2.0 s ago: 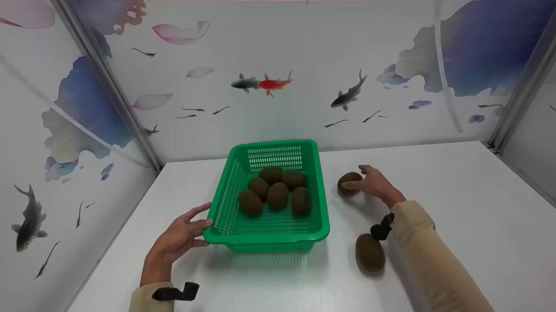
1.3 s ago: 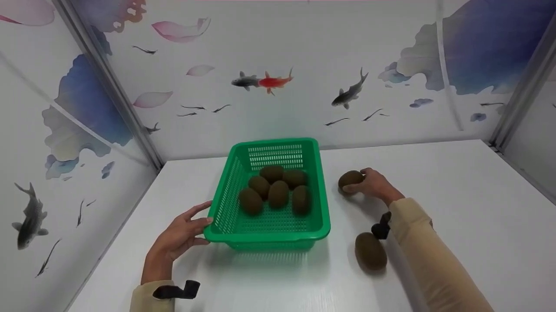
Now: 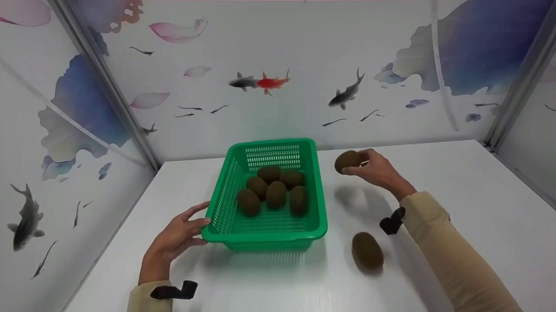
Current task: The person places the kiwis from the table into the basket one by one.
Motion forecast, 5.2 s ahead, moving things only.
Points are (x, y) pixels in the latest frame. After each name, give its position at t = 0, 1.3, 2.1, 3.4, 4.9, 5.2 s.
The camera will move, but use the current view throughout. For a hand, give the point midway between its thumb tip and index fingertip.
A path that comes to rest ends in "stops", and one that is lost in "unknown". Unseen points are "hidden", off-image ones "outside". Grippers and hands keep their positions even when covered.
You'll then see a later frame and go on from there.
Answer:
brown kiwi: (348, 162) (318, 165) (289, 179) (241, 226) stops
right hand: (353, 163) (323, 167) (294, 182) (309, 192) (365, 239) (366, 248)

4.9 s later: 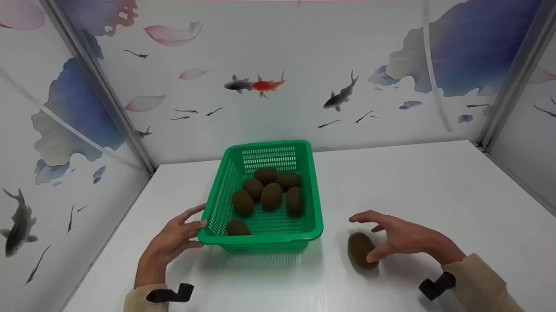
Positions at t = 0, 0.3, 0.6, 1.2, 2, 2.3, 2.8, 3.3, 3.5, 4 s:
brown kiwi: (362, 251) (363, 251) (362, 252) (361, 250) (358, 237) (360, 230) (354, 213) (336, 197) (329, 195) (304, 190)
right hand: (360, 239) (362, 249) (363, 251) (361, 248) (360, 238) (361, 230) (354, 214) (338, 198) (331, 196) (307, 190)

